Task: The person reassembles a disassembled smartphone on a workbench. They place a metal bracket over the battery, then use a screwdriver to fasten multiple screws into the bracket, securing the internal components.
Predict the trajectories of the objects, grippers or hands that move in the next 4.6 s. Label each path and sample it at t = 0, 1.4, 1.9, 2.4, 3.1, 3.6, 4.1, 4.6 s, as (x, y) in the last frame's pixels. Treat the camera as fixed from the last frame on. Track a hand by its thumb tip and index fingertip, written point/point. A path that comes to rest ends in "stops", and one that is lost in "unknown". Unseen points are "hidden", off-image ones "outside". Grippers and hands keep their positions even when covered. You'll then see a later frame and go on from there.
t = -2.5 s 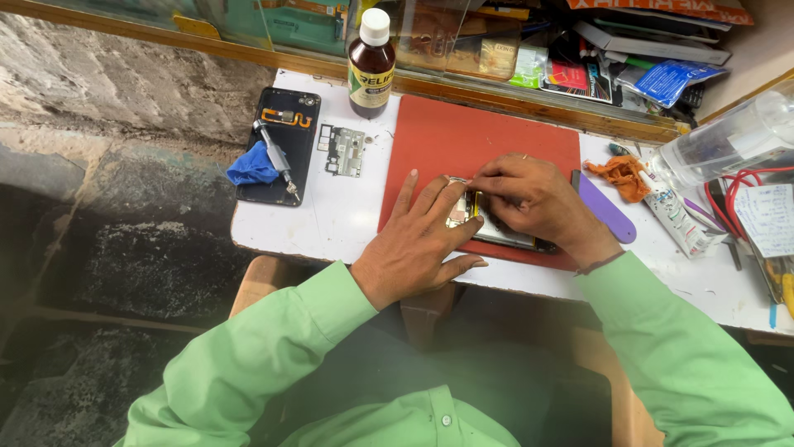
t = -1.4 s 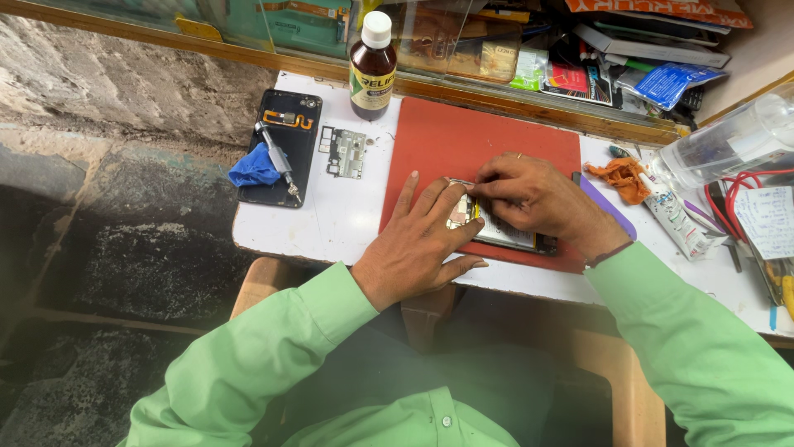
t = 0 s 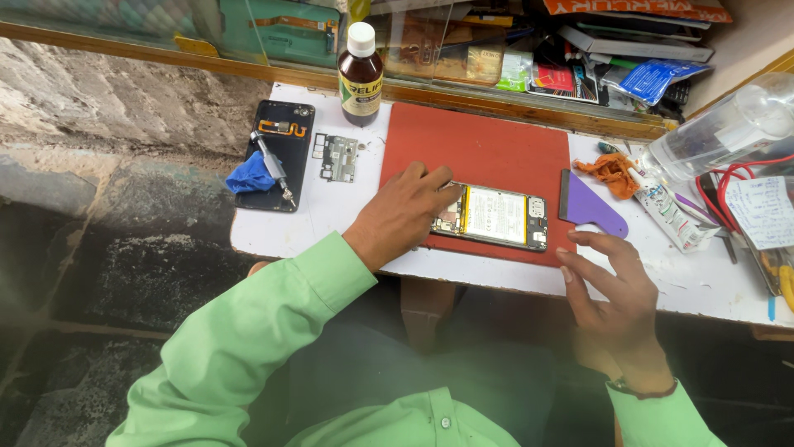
metal bracket plate: (340, 159) (340, 159) (340, 159) (340, 159) (340, 159) (340, 159) (340, 159) (372, 162)
left hand: (430, 209)/(457, 190) (416, 224)/(452, 217) (411, 244)/(423, 228) (387, 322)/(358, 336) (370, 329)/(377, 304) (355, 265)/(349, 245) (337, 180)/(348, 106) (364, 176)/(357, 111)
right hand: (566, 266)/(561, 248) (584, 300)/(584, 276) (586, 299)/(591, 281) (497, 353)/(493, 339) (482, 382)/(480, 347) (513, 358)/(508, 334) (504, 361)/(496, 335) (508, 360)/(502, 339)

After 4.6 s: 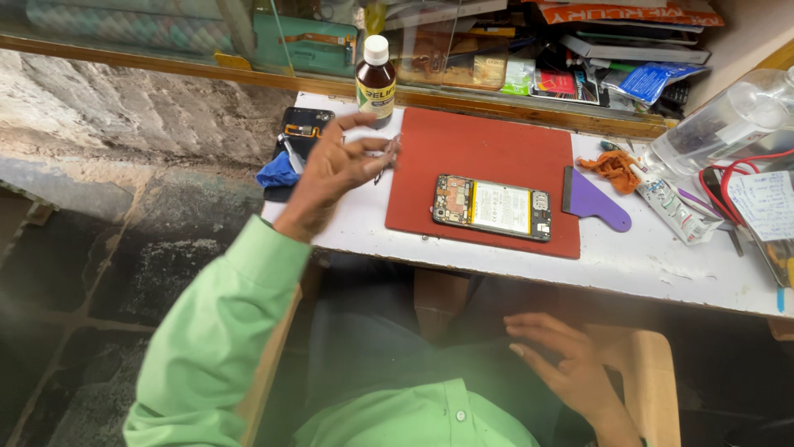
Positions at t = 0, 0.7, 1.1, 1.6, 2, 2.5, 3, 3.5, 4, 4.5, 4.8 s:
metal bracket plate: (387, 159) (418, 170) (420, 172) (428, 182) (446, 189) (461, 197) (455, 203) stops
left hand: (380, 170)/(375, 116) (385, 160)/(425, 144) (391, 159)/(436, 155) (399, 160)/(435, 168) (421, 175)/(432, 171) (440, 209)/(456, 189) (425, 208)/(438, 186) (417, 212)/(442, 202) (425, 218)/(439, 209) (426, 221)/(439, 207) (425, 218)/(440, 199)
right hand: (516, 351)/(509, 331) (509, 299)/(507, 280) (502, 224)/(509, 205) (447, 190)/(453, 167) (471, 198)/(469, 186) (492, 201)/(486, 184) (470, 227)/(474, 183) (466, 228)/(469, 182) (465, 232)/(467, 192) (461, 215)/(459, 174) (459, 219)/(449, 175)

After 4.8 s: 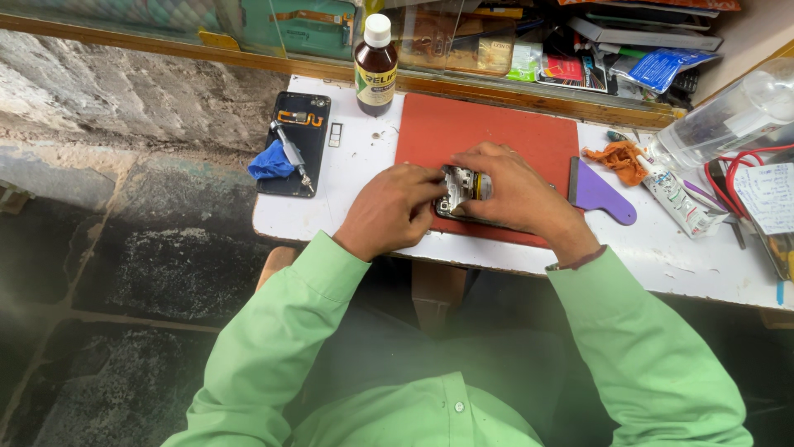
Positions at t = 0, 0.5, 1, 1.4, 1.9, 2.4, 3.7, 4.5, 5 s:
opened smartphone with exposed battery: (489, 197) (489, 197) (489, 197) (489, 197) (489, 197) (489, 197) (489, 197) (550, 132) (562, 117)
metal bracket plate: (455, 190) (456, 192) (457, 191) (459, 191) (457, 193) (455, 193) (454, 192) (536, 96) (541, 85)
left hand: (428, 209)/(444, 188) (441, 216)/(445, 147) (414, 199)/(431, 182) (421, 229)/(438, 207) (418, 228)/(437, 208) (417, 224)/(436, 207) (454, 225)/(438, 182) (511, 89)/(520, 77) (507, 67)/(519, 65)
right hand: (463, 209)/(453, 163) (464, 210)/(460, 131) (465, 199)/(450, 162) (460, 205)/(450, 166) (462, 209)/(448, 171) (462, 203)/(448, 168) (463, 208)/(451, 162) (546, 100)/(573, 71) (550, 100)/(576, 57)

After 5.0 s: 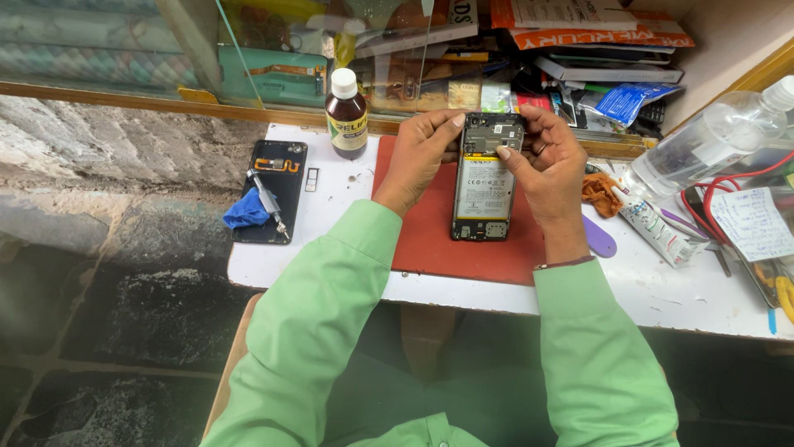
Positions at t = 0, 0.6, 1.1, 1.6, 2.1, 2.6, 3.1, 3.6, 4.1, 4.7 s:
metal bracket plate: (493, 134) (493, 134) (495, 134) (498, 136) (496, 133) (501, 137) (550, 124) (522, 135) (503, 136) (537, 125)
left hand: (459, 119)/(473, 116) (471, 125)/(478, 117) (473, 125)/(481, 113) (477, 131)/(480, 114) (475, 135)/(478, 113) (474, 144)/(480, 114) (471, 131)/(476, 117) (471, 132)/(480, 116) (458, 122)/(478, 116) (464, 149)/(474, 115)
right hand: (501, 149)/(521, 109) (499, 152)/(519, 109) (514, 139)/(528, 113) (511, 141)/(531, 114) (503, 154)/(519, 112) (512, 160)/(522, 115) (556, 145)/(576, 112) (529, 155)/(546, 114) (513, 156)/(523, 112) (543, 142)/(565, 107)

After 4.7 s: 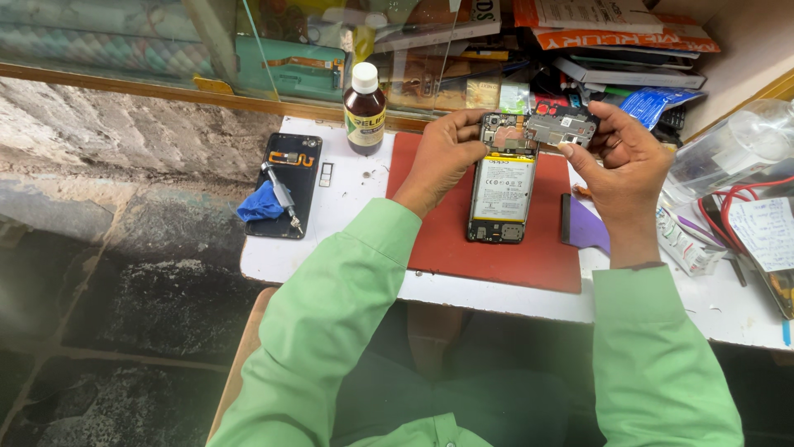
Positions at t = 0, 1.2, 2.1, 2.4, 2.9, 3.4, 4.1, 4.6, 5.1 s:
metal bracket plate: (561, 127) (550, 136) (554, 136) (552, 138) (534, 140) (523, 142) stops
left hand: (484, 148)/(495, 114) (485, 152)/(494, 117) (484, 152)/(494, 116) (491, 154)/(496, 119) (476, 137)/(497, 118) (493, 125)/(503, 121) (499, 132)/(508, 124) (502, 141)/(507, 120) (502, 141)/(508, 120)
right hand: (565, 144)/(590, 109) (554, 155)/(579, 112) (556, 155)/(583, 114) (556, 156)/(581, 114) (542, 164)/(563, 116) (529, 165)/(546, 118) (531, 168)/(546, 122) (533, 168)/(546, 122) (538, 167)/(550, 121)

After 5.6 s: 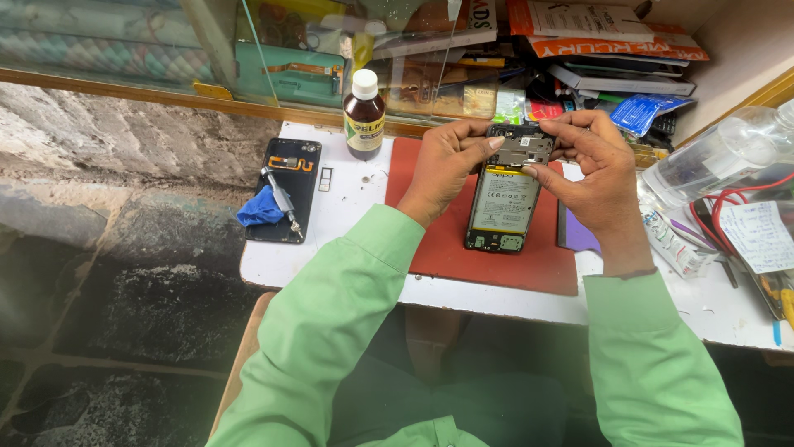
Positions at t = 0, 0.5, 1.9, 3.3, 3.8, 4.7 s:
opened smartphone with exposed battery: (506, 189) (510, 191) (512, 203) (523, 200) (494, 239) (489, 242)
metal bracket plate: (520, 147) (524, 149) (528, 171) (499, 166) (455, 226) (450, 229)
left hand: (497, 140)/(502, 128) (499, 144)/(505, 130) (509, 163)/(515, 143) (476, 206)/(481, 150) (445, 262)/(457, 238) (439, 266)/(454, 243)
right hand: (530, 171)/(541, 124) (544, 152)/(553, 124) (550, 178)/(564, 157) (515, 162)/(500, 139) (460, 216)/(441, 202) (518, 254)/(518, 235)

